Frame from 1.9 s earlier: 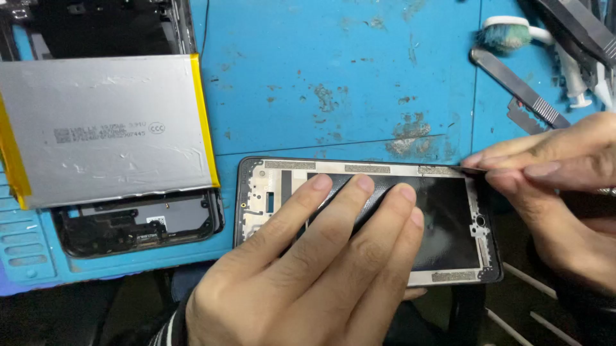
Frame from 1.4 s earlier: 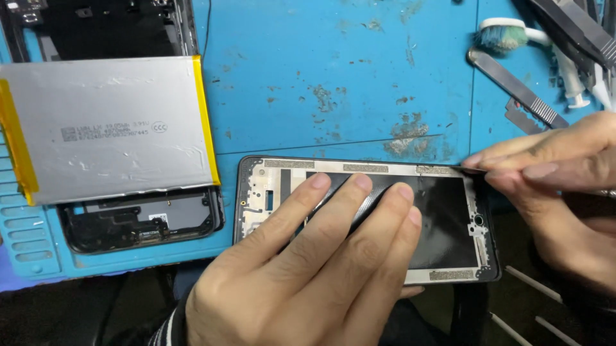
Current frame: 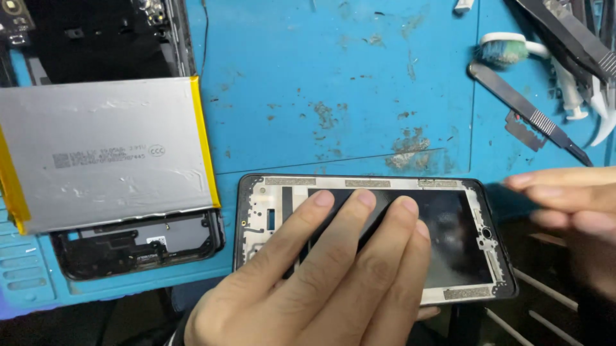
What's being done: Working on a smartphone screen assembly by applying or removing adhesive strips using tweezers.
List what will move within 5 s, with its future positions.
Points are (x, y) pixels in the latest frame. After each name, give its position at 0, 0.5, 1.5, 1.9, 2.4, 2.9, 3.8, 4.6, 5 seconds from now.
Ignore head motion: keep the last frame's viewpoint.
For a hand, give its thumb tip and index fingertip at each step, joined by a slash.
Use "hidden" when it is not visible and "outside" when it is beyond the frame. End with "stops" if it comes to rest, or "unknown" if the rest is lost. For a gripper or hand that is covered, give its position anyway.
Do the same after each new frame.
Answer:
smartphone screen frame: (375, 238) (365, 239) (367, 239) (362, 234) (364, 236) (366, 246) (364, 239) (360, 244) (361, 239)
round-handled metal craft knife: (587, 207) (568, 235) (528, 237) (521, 228) (492, 226) (553, 202) (531, 182) (529, 208) (499, 194)
left hand: (402, 250)/(414, 233) (396, 251)/(417, 240) (406, 252)/(410, 230) (396, 241)/(408, 226) (392, 255)/(400, 245) (399, 263)/(404, 252) (396, 260)/(407, 245) (392, 268)/(401, 251) (394, 270)/(401, 246)
right hand: (569, 218)/(530, 190) (542, 225)/(510, 205) (476, 221)/(471, 218) (485, 217)/(473, 204) (466, 225)/(493, 222) (500, 195)/(507, 183) (457, 185)/(466, 170) (459, 196)/(467, 185) (430, 188)/(449, 186)

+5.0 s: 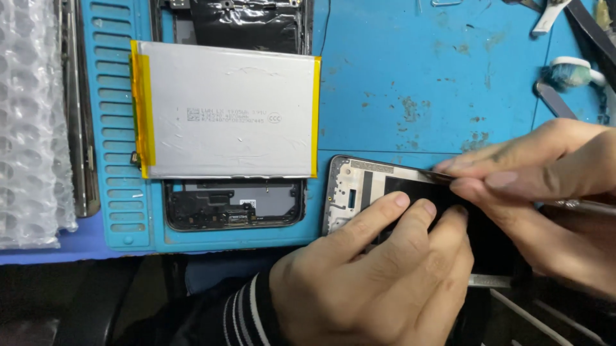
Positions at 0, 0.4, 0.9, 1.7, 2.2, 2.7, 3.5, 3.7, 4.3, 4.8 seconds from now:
smartphone screen frame: (427, 223) (425, 224) (428, 224) (436, 226) (432, 226) (426, 228) (428, 227) (435, 224) (440, 227) (446, 226)
round-handled metal craft knife: (544, 199) (569, 202) (553, 226) (545, 227) (508, 226) (469, 225) (538, 225) (534, 219) (564, 188) (575, 196)
left hand: (463, 251)/(467, 232) (456, 249)/(460, 236) (459, 242)/(467, 232) (457, 255)/(462, 238) (450, 264)/(456, 239) (451, 246)/(460, 224) (459, 252)/(457, 232) (466, 245)/(466, 224) (467, 257)/(479, 233) (474, 254)/(486, 234)
right hand: (473, 189)/(496, 188) (532, 203)/(509, 192) (517, 207)/(522, 203) (477, 237)/(476, 217) (451, 223)/(464, 215) (413, 216)/(427, 214) (502, 206)/(487, 192) (483, 207)/(485, 201) (509, 188)/(526, 177) (504, 192)/(528, 176)

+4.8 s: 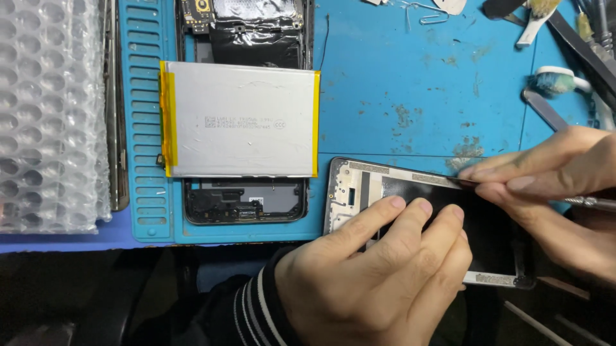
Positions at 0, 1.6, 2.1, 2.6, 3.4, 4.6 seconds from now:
smartphone screen frame: (430, 223) hidden hidden (452, 203) (470, 234) (448, 219)
round-handled metal craft knife: (558, 198) (609, 167) (584, 191) (582, 228) (561, 247) (537, 229)
right hand: (493, 196)/(513, 179) (438, 159)/(496, 174) (497, 181)/(512, 189) (519, 217)/(516, 215) (480, 241)/(503, 222) (477, 233)/(482, 216)

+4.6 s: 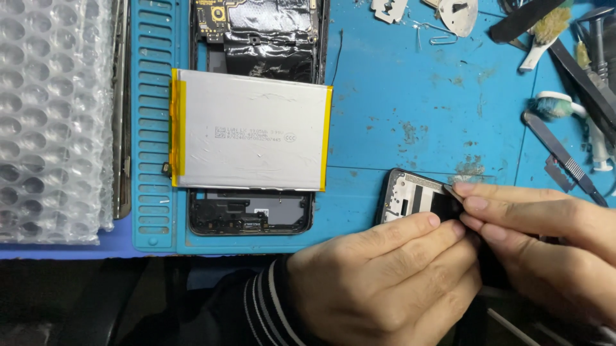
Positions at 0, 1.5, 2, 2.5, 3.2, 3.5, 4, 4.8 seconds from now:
smartphone screen frame: (462, 238) (467, 238) (474, 250) (467, 248) (467, 249) (474, 264) (482, 264) (476, 262)
round-handled metal craft knife: (534, 248) (564, 246) (528, 256) (534, 259) (524, 258) (522, 262) (532, 290) (527, 270)
left hand: (467, 275)/(479, 254) (479, 280)/(481, 256) (478, 282)/(489, 259) (472, 286)/(485, 257) (468, 289)/(481, 262) (473, 296)/(482, 278) (479, 298)/(490, 279) (470, 296)/(475, 279)
right hand: (482, 248)/(487, 234) (499, 232)/(520, 222) (451, 226)/(461, 220) (458, 235)/(472, 232) (444, 234)/(456, 223) (450, 242)/(449, 228) (444, 232)/(456, 236) (438, 232)/(454, 237)

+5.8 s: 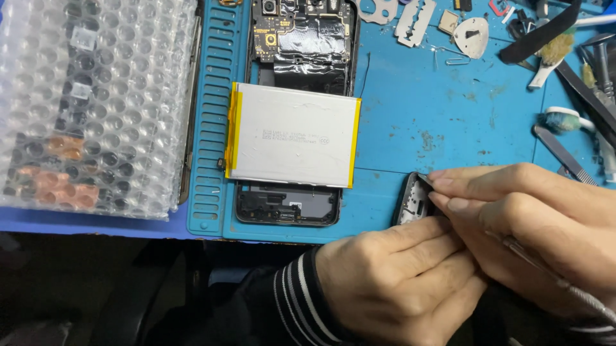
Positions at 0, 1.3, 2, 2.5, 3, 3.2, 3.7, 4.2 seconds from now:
smartphone screen frame: (474, 246) (475, 250) (471, 251) (488, 226) (555, 274) (551, 282) (523, 318) (492, 294)
round-handled metal craft knife: (518, 250) (521, 252) (614, 253) (584, 224) outside outside outside outside
left hand: (472, 270)/(474, 259) (474, 275)/(485, 260) (487, 269)/(519, 265) (505, 221)/(585, 231) (605, 271)/(576, 283) (573, 304)/(582, 308) (550, 333)/(572, 309) (516, 304)/(540, 297)
right hand: (445, 216)/(462, 222) (457, 247)/(460, 236) (519, 216)/(557, 220) (530, 204)/(554, 213) (564, 214)/(598, 221) (576, 219)/(607, 231) (579, 233)/outside (535, 268)/(559, 264)

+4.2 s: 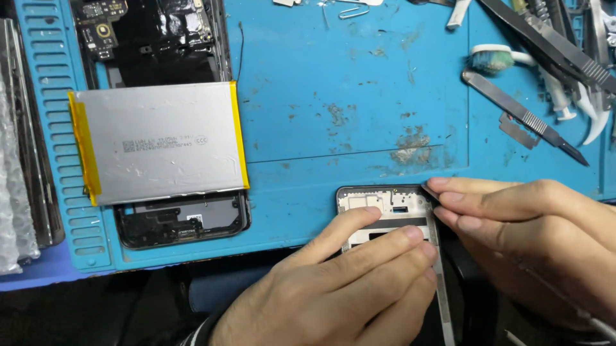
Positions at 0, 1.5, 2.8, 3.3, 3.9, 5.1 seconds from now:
smartphone screen frame: (395, 279) (373, 252) (437, 290) (506, 327) (489, 216) (424, 191)
round-handled metal craft knife: (525, 264) (489, 226) hidden outside stops
flat ribbed-handle scalpel: (566, 50) (566, 50) (566, 50) (566, 50) (566, 50) outside
left hand: (418, 284)/(433, 275) (394, 256)/(406, 246) (457, 306)/(473, 293) outside (553, 273)/(575, 238) (458, 222)/(479, 205)
right hand: (449, 240)/(466, 234) (461, 208)/(465, 213) unknown

